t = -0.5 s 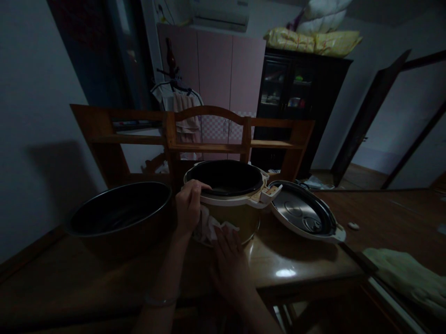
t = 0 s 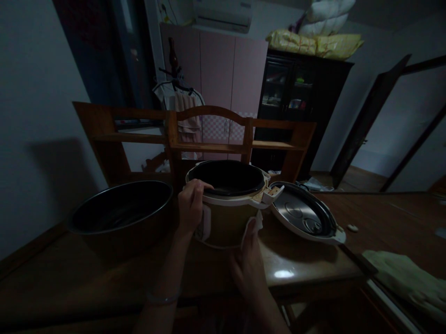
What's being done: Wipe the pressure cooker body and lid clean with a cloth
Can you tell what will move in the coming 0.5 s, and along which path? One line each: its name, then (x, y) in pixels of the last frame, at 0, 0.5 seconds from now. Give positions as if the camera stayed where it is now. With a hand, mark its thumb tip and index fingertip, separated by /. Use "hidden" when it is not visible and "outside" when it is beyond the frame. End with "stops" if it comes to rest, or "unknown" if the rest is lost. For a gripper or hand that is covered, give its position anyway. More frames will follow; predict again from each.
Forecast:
right hand: (234, 246)/(252, 222) (224, 249)/(247, 225)

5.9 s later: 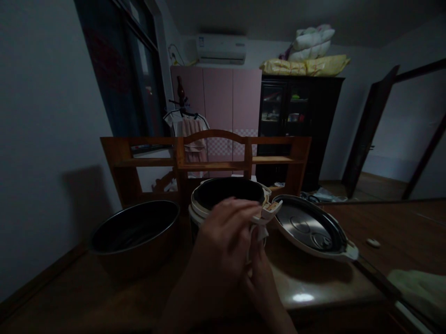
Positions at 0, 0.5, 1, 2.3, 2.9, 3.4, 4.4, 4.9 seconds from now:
pressure cooker body: (229, 210) (230, 221) stops
small white cloth: hidden (265, 232) (258, 239) (241, 248) (224, 239) (244, 244) (260, 233) (252, 236)
left hand: (248, 232)/(265, 219) (210, 206)/(221, 207) (206, 207)/(221, 208) (200, 204)/(217, 206) stops

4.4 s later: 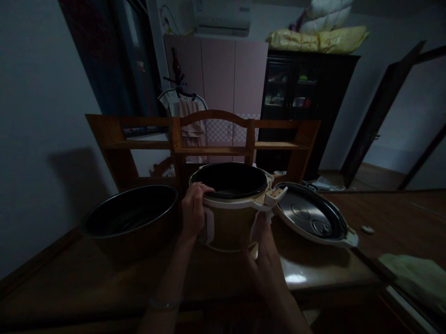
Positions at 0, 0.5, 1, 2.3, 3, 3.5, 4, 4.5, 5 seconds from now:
small white cloth: (261, 220) (253, 223) (234, 223) (248, 240) (242, 242) (225, 250) (263, 245) (266, 228) (253, 243)
right hand: (245, 241)/(263, 215) (240, 242)/(255, 216) (225, 248)/(227, 220) (247, 267)/(242, 238) (244, 272)/(236, 241) (233, 280)/(215, 256) (265, 259)/(259, 241) (259, 237)/(266, 222) (232, 261)/(251, 240)

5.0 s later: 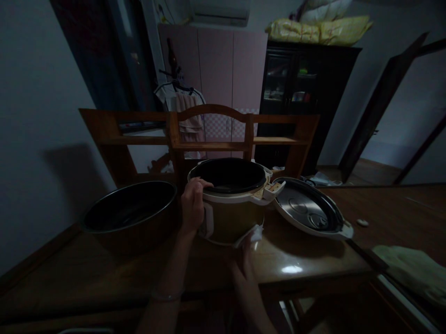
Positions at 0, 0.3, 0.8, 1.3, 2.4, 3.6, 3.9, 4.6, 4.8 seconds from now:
small white cloth: (252, 236) (233, 241) (265, 215) (257, 221) (257, 220) (257, 221) (257, 221) (254, 219) (239, 222)
right hand: (231, 253)/(250, 233) (217, 268)/(235, 241) (256, 227)/(269, 209) (235, 241)/(257, 218) (235, 243)/(257, 215) (236, 238)/(257, 216) (235, 240)/(257, 216) (231, 237)/(255, 213) (222, 247)/(239, 218)

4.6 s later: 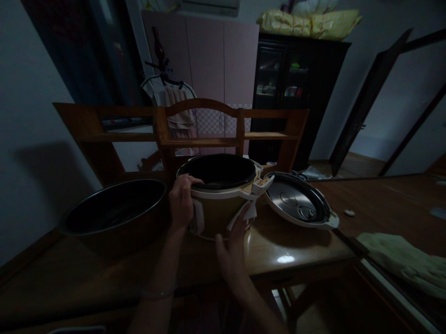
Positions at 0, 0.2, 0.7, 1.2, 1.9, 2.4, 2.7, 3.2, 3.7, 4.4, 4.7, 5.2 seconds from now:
small white cloth: (244, 213) (229, 218) (229, 211) (210, 214) (226, 225) (242, 226) (244, 225) (216, 230) (211, 237) (243, 234) (260, 218) (252, 217)
right hand: (222, 232)/(245, 207) (213, 243)/(229, 213) (222, 230)/(227, 207) (207, 240)/(205, 211) (223, 249)/(214, 223) (244, 241)/(237, 220) (243, 240)/(242, 218) (216, 257)/(207, 231) (209, 263)/(200, 243) (248, 249)/(240, 232) (260, 229)/(266, 212) (241, 229)/(254, 211)

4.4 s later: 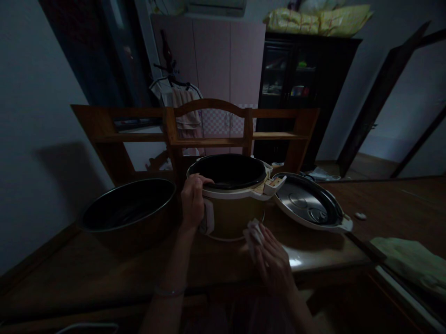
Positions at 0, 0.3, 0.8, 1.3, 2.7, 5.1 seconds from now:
small white cloth: (254, 235) (270, 219) (261, 218) (267, 218) (294, 227) (279, 218)
left hand: (198, 179)/(214, 185) (198, 179)/(213, 185) (198, 179)/(213, 184) (197, 176)/(211, 184) (191, 170)/(198, 181) unknown
right hand: (258, 250)/(250, 233) (271, 231)/(276, 213) (251, 230)/(263, 212) (261, 230)/(276, 214) (292, 235)/(302, 219) (274, 227)/(283, 209)

